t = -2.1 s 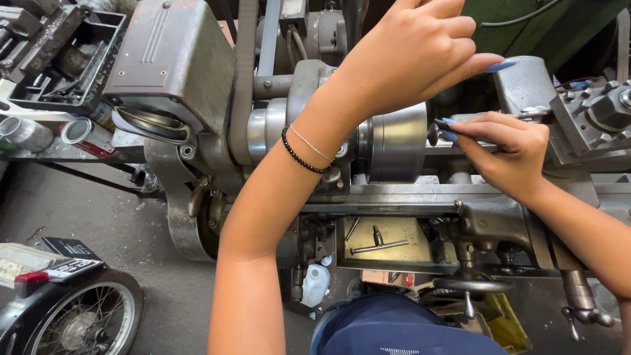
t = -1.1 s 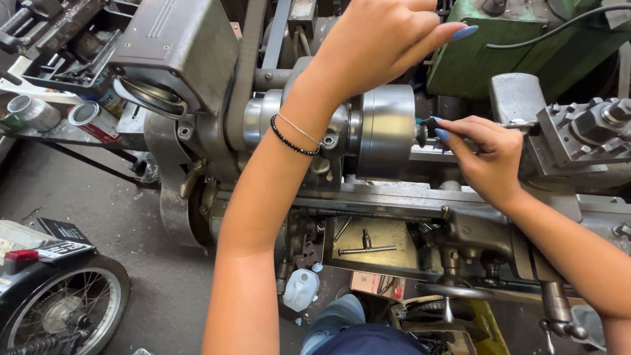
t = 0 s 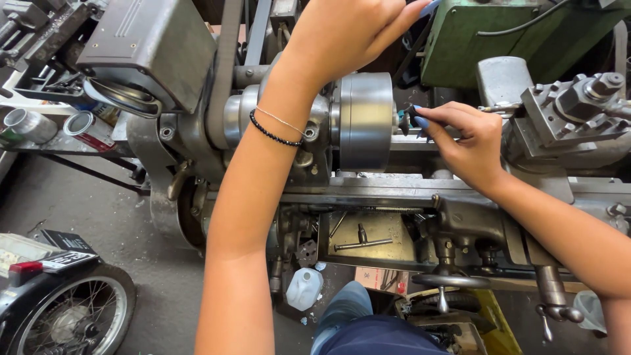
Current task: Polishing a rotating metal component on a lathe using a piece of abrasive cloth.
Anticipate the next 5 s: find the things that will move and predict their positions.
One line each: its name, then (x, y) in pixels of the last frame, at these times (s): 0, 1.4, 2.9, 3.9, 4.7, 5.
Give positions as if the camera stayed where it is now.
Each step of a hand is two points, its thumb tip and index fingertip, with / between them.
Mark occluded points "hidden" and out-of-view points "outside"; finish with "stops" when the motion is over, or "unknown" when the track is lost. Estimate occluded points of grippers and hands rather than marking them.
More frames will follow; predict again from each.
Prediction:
left hand: (420, 12)/(370, 34) (418, 12)/(376, 29) (419, 11)/(377, 29) (414, 12)/(388, 18) (415, 12)/(386, 21) (411, 12)/(402, 7)

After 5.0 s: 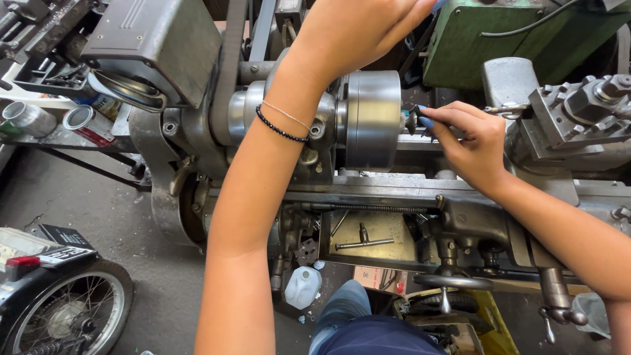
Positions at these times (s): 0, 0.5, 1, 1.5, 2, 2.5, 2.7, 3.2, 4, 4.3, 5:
left hand: (422, 9)/(412, 3) (427, 8)/(401, 11) (428, 9)/(396, 18) (429, 8)/(394, 18) (424, 9)/(402, 10) (426, 7)/(397, 15) (421, 9)/(406, 8) unknown

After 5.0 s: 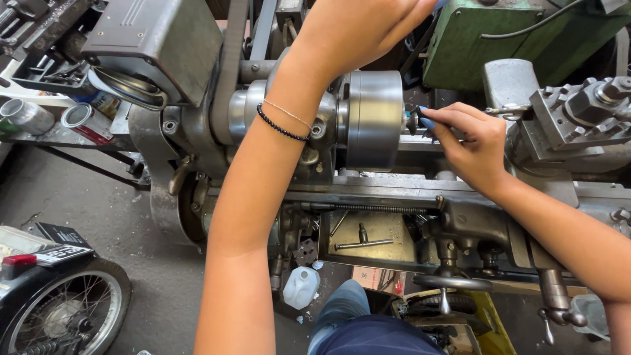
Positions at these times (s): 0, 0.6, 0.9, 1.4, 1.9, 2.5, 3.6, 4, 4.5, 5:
small dark piece of abrasive cloth: (418, 115) (429, 107) (433, 105) (420, 109) (414, 114) (415, 115) (415, 116) (415, 115) (443, 94) (411, 117)
left hand: (422, 8)/(407, 6) (430, 9)/(405, 13) (443, 8)/(393, 30) (453, 25)/(406, 41) (455, 28)/(405, 42) (455, 31)/(405, 43) (458, 34)/(408, 44) (459, 34)/(408, 44) stops
right hand: (434, 119)/(423, 113) (444, 103)/(440, 99) (455, 106)/(447, 102) (455, 111)/(430, 113) (450, 121)/(423, 118) (450, 125)/(423, 120) (449, 128)/(421, 122) (449, 129)/(422, 122) (485, 108)/(453, 100) (450, 124)/(420, 118)

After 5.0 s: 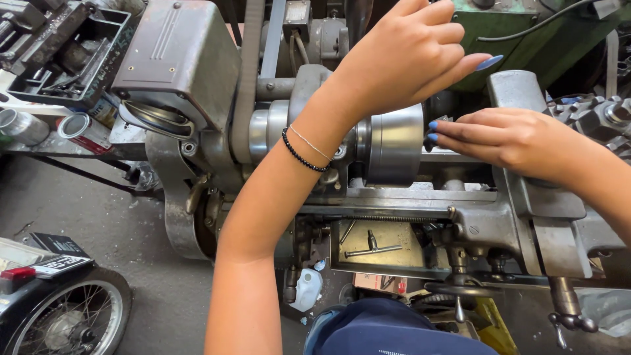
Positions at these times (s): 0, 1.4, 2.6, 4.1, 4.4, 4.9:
small dark piece of abrasive cloth: (430, 136) (489, 110) (471, 89) (432, 137) stops
left hand: (487, 65)/(437, 69) (491, 68)/(436, 75) (469, 114)/(444, 84) (489, 77)/(433, 70) stops
right hand: (468, 142)/(439, 137) (537, 141)/(495, 116) (503, 88)/(485, 85) (471, 151)/(446, 143) stops

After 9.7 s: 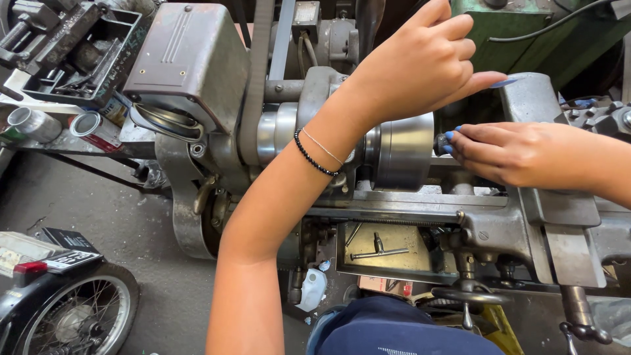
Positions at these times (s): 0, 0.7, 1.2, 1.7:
small dark piece of abrasive cloth: (442, 144) (451, 134) (417, 259) (415, 267)
right hand: (476, 160)/(459, 152) (491, 152)/(468, 143) (431, 257)/(424, 255) (491, 247)/(473, 220)

